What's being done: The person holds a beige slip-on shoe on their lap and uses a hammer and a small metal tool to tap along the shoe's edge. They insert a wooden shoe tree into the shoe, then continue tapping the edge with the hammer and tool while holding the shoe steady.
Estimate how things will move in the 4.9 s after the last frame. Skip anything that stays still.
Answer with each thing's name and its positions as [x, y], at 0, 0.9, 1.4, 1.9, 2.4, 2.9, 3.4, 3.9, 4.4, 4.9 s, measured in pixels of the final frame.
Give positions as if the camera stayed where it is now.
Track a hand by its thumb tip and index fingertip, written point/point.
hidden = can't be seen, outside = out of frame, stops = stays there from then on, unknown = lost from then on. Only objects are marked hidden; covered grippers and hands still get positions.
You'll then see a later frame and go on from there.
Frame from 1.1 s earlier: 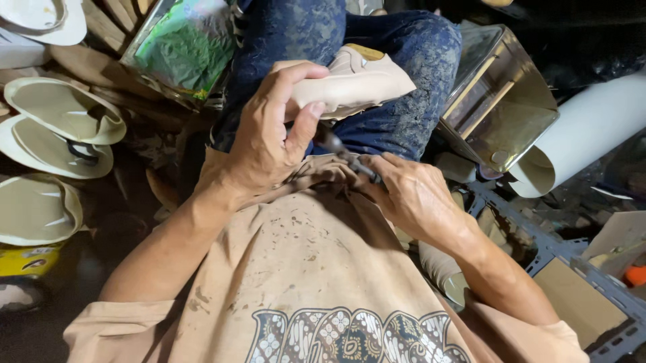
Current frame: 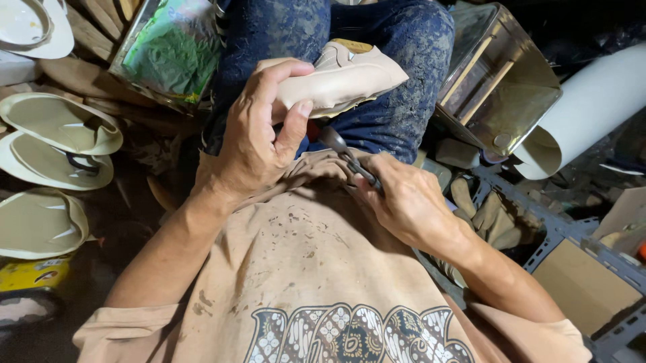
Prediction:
metal lasting pliers: [351, 159] [370, 136] [365, 132] [358, 142] [346, 140] [349, 145] [366, 133] [361, 128] [351, 137] [336, 145]
left hand: [303, 108]/[307, 76] [304, 113]/[310, 81] [302, 107]/[305, 77] [326, 115]/[327, 89] [316, 99]/[315, 68] [310, 99]/[310, 70] [313, 107]/[315, 78] [310, 97]/[311, 69] [326, 110]/[323, 83] [321, 118]/[315, 87]
right hand: [361, 188]/[366, 173] [377, 158]/[380, 144] [365, 140]/[370, 135] [367, 165]/[378, 161] [352, 165]/[345, 154] [378, 167]/[369, 138] [370, 164]/[379, 174] [364, 136]/[365, 130] [360, 157]/[369, 152] [341, 162]/[353, 171]

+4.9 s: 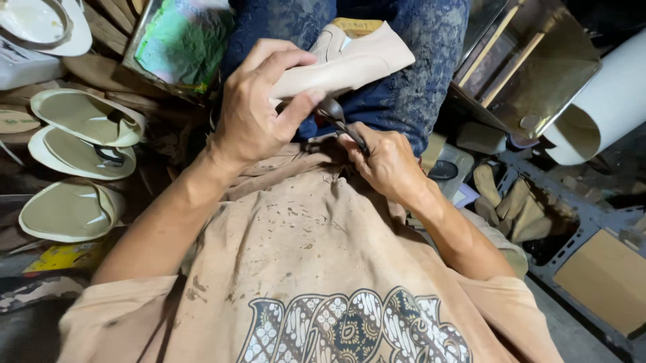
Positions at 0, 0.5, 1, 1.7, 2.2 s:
beige slip-on shoe on a last: [343, 66] [337, 80] [320, 95] [321, 83] [308, 80]
metal lasting pliers: [345, 129] [380, 164] stops
metal cobbler's hammer: hidden hidden hidden [404, 105] [354, 81]
left hand: [319, 97]/[314, 64] [315, 79]/[301, 57] [317, 106]/[305, 66] [305, 90]/[308, 48] [307, 88]/[304, 51]
right hand: [347, 145]/[360, 154] [458, 101]/[455, 77] outside [378, 119]/[374, 107] [326, 95]/[332, 89]

